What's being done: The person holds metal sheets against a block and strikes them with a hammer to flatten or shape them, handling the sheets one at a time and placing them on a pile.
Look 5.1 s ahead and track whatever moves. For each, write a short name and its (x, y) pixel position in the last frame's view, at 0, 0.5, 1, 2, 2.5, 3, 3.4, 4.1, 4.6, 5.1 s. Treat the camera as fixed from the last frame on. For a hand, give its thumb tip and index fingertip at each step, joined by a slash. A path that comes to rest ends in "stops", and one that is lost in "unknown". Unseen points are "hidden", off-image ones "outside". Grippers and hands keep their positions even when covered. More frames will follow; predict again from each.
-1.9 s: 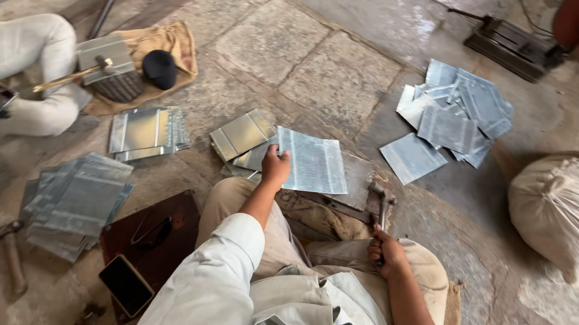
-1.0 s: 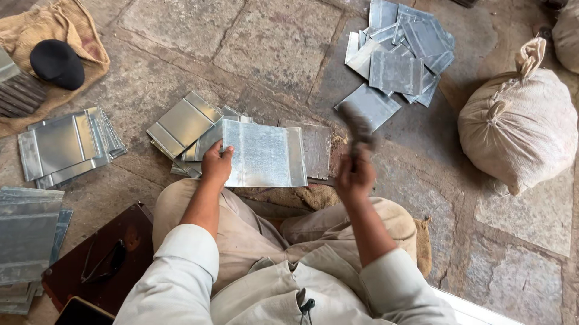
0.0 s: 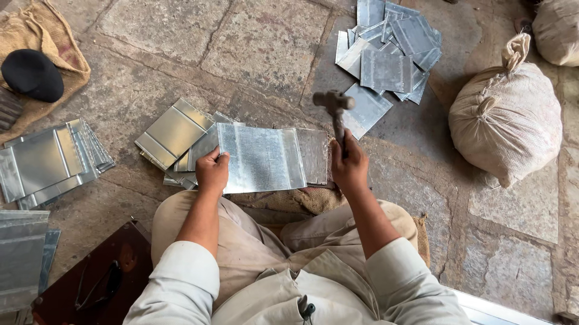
metal hammer: (337, 122) (322, 141) (327, 142) (318, 135) (323, 145) (322, 151) (331, 140) (309, 161) stops
left hand: (227, 153)/(227, 143) (226, 152)/(226, 143) (226, 152)/(225, 141) (225, 152)/(224, 142) (224, 153)/(223, 143) (223, 154)/(223, 144) (223, 152)/(222, 143) (221, 152)/(220, 142) stops
right hand: (334, 145)/(335, 137) (321, 158)/(327, 145) (324, 159)/(326, 146) (317, 155)/(321, 141) (321, 161)/(322, 151) (319, 165)/(321, 155) (330, 163)/(339, 147) (315, 177)/(317, 164) stops

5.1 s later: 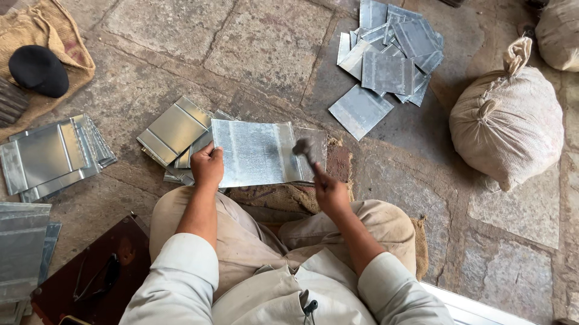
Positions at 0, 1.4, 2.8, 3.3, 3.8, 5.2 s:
metal hammer: (310, 161) (333, 143) (322, 158) (312, 162) (316, 167) (349, 202)
galvanized metal sheet with creased edges: (255, 153) (254, 150) (252, 147) (251, 147) (250, 149) (286, 169)
left hand: (221, 148)/(220, 138) (222, 147)/(221, 139) (219, 144)/(218, 136) (218, 145)/(217, 137) (219, 147)/(216, 137) (238, 182)/(229, 166)
right hand: (318, 176)/(319, 164) (333, 168)/(339, 150) (324, 180)/(330, 169) (316, 180)/(319, 169) (321, 183)/(320, 180) (345, 195)/(347, 203)

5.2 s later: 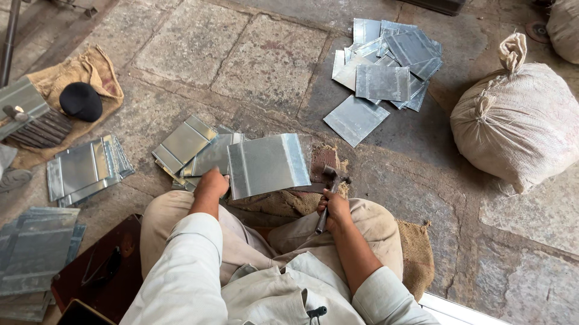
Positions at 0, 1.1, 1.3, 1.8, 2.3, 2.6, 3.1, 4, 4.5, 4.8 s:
metal hammer: (328, 194) (327, 192) (327, 194) (327, 194) (325, 195) (325, 195) (329, 199) (339, 168) (407, 157) (301, 172)
galvanized metal sheet with creased edges: (268, 165) (270, 163) (270, 163) (270, 163) (270, 163) (270, 163) (277, 164) (263, 151) stops
left hand: (226, 180)/(219, 166) (153, 229)/(152, 218) (170, 251)/(167, 240) (188, 241)/(182, 227) (145, 181)/(126, 167) (222, 151)/(210, 139) (257, 171)/(252, 176) (250, 147)/(227, 151) stops
right hand: (325, 188)/(327, 195) (322, 189)/(324, 194) (321, 189)/(323, 194) (320, 191)/(322, 194) (319, 191)/(322, 194) (320, 191)/(324, 194) (322, 194)/(325, 195) (305, 174)/(309, 171) (343, 153)/(345, 151) (300, 184)/(303, 180)

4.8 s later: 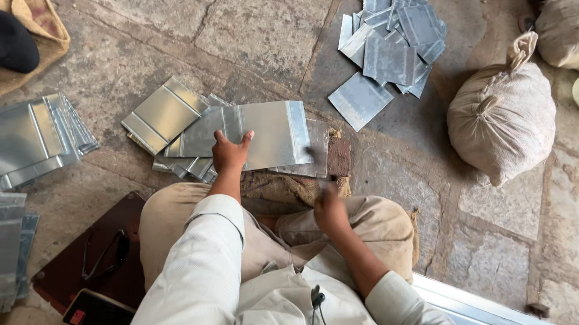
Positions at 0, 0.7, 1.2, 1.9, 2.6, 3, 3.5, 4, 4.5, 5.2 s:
metal hammer: (320, 176) (313, 178) (363, 186) (360, 186) (314, 171) (509, 224) (466, 160) (329, 152) (312, 172) (345, 173)
galvanized metal sheet with creased edges: (266, 135) (264, 138) (265, 138) (270, 140) (270, 145) stops
right hand: (319, 190)/(322, 186) (324, 191)/(325, 198) (348, 196)/(339, 189) (361, 198)/(338, 193) (333, 180)/(327, 190) (446, 219)/(410, 199) (417, 186)/(396, 183) (339, 176)/(334, 191) (326, 190)/(324, 197) (341, 202)/(333, 200)

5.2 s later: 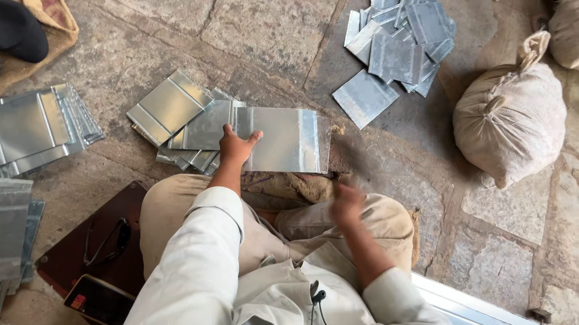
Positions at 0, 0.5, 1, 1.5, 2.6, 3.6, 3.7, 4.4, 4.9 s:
metal hammer: (348, 167) (509, 237) (438, 131) (323, 145) (448, 223) (356, 127) (442, 135) (448, 103) (322, 138)
right hand: (343, 196)/(335, 193) (464, 222)/(427, 199) (425, 165)/(406, 172) (329, 176)/(327, 185) (398, 196)/(372, 183) (369, 160)/(351, 167) (422, 174)/(400, 174) (437, 155)/(411, 154) (329, 169)/(328, 174)

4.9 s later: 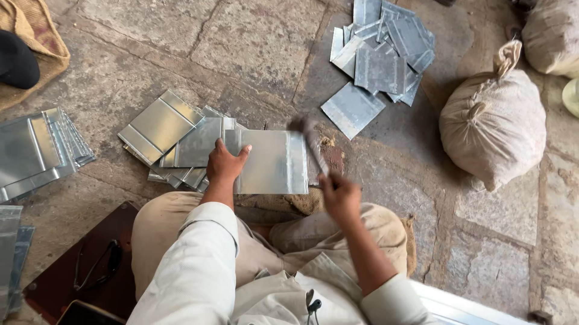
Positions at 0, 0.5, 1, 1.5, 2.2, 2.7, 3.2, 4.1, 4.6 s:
metal hammer: (314, 149) (323, 163) (449, 187) (414, 121) (440, 125) (350, 115) (310, 156) (330, 119) (331, 119)
right hand: (322, 179)/(322, 184) (327, 181)/(320, 183) (404, 194)/(385, 179) (402, 168)/(390, 154) (408, 173)/(397, 149) (353, 156)/(353, 147) (315, 177)/(316, 181) (333, 157)/(334, 149) (336, 158)/(337, 150)

